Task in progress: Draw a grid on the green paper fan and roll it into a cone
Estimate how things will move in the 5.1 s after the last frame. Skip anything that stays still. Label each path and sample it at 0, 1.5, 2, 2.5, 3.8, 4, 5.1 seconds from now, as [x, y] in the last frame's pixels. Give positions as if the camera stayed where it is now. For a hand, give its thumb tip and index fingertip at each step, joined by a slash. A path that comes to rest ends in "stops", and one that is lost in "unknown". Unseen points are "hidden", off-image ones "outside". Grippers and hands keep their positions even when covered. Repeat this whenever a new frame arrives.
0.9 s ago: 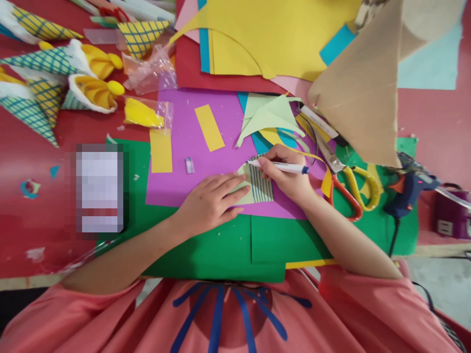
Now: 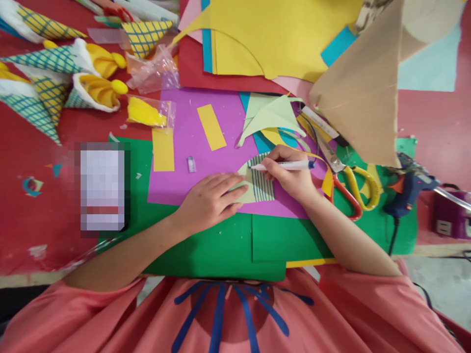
white marker with blue end: [282, 166] [282, 167] [283, 171] [289, 173] [284, 178] [283, 180] [289, 174]
right hand: [261, 160]/[269, 169] [258, 163]/[264, 174] [260, 166]/[265, 177] [264, 168]/[272, 179] [260, 178]/[275, 189] [260, 179]/[276, 190] [263, 173]/[271, 186]

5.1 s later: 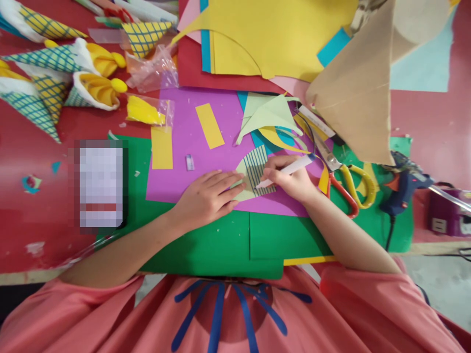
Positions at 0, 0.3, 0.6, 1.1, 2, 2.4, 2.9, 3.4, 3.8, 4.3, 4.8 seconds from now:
white marker with blue end: [286, 172] [273, 168] [271, 166] [273, 166] [276, 167] [287, 167] [276, 167] [278, 167] [290, 167] [278, 170] [295, 165]
right hand: [260, 171]/[268, 184] [251, 165]/[251, 169] [251, 162]/[251, 166] [252, 162]/[252, 167] [254, 162]/[258, 174] [267, 157]/[266, 167] [255, 161]/[258, 170] [256, 161]/[261, 172] [268, 158]/[267, 168] [255, 165]/[261, 177] [277, 152]/[274, 166]

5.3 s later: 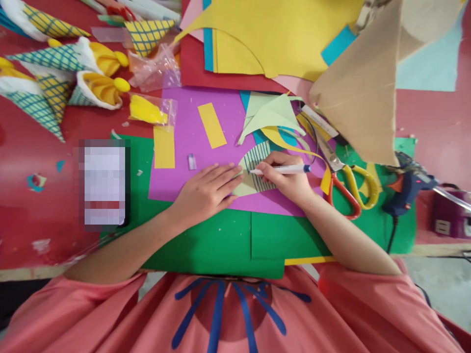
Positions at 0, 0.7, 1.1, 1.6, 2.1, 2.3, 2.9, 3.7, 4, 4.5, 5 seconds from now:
white marker with blue end: [280, 170] [287, 174] [281, 173] [281, 173] [282, 174] [282, 176] [282, 176] [305, 160] [283, 164] [283, 163] [280, 166]
right hand: [258, 164]/[262, 175] [264, 167]/[266, 178] [258, 167]/[264, 179] [258, 168]/[266, 181] [258, 171]/[266, 183] [258, 175]/[269, 187] [259, 175]/[272, 187] [287, 147]/[282, 160] [263, 157]/[264, 166] [263, 154]/[266, 166] [257, 160]/[260, 169]

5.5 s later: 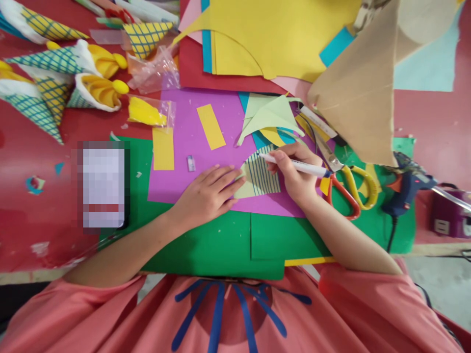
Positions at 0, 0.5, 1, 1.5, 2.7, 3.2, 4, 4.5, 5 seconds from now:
striped light green paper fan: [261, 175] [259, 174] [259, 174] [259, 173] [256, 167] stops
white marker with blue end: [294, 165] [276, 164] [276, 164] [278, 165] [279, 166] [282, 170] stops
right hand: [276, 153]/[272, 161] [255, 158]/[258, 165] [256, 159]/[259, 167] [256, 159]/[260, 170] [257, 162]/[260, 171] [259, 165]/[264, 177] [258, 171]/[269, 184] [257, 174]/[271, 185] [260, 171]/[271, 182]

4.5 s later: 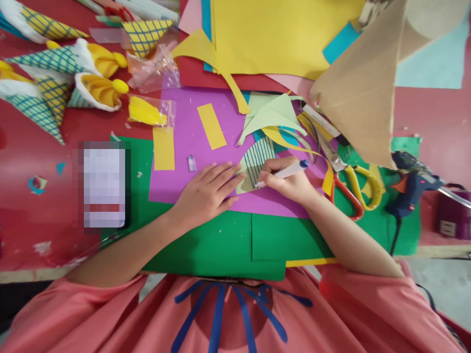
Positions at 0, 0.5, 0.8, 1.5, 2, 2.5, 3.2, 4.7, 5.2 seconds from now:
striped light green paper fan: [257, 165] [257, 165] [257, 164] [263, 175] [261, 174] [262, 174] [261, 170] stops
white marker with blue end: [281, 175] [284, 173] [284, 172] [294, 166] [279, 164] [281, 165] [288, 168] [286, 165] [280, 167]
right hand: [258, 174]/[272, 186] [261, 171]/[272, 183] [261, 170]/[271, 183] [272, 154]/[268, 160] [258, 160]/[259, 166] [259, 160]/[260, 168] [267, 159]/[264, 166] [263, 158]/[263, 168] [258, 163]/[258, 171]

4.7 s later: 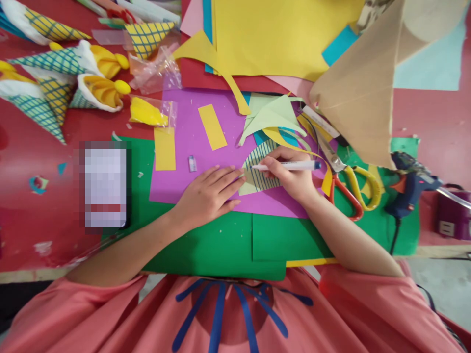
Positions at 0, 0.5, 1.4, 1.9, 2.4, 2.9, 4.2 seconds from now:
striped light green paper fan: [261, 170] [259, 168] [259, 167] [258, 165] [257, 165] [257, 164] [255, 160]
white marker with blue end: [286, 166] [280, 168] [281, 169] [280, 171] [282, 171] [289, 172] [280, 174]
right hand: [264, 158]/[264, 168] [258, 163]/[258, 171] [259, 167]/[262, 176] [258, 167]/[259, 175] [257, 170]/[262, 179] [264, 167]/[267, 178] [258, 173]/[263, 183]

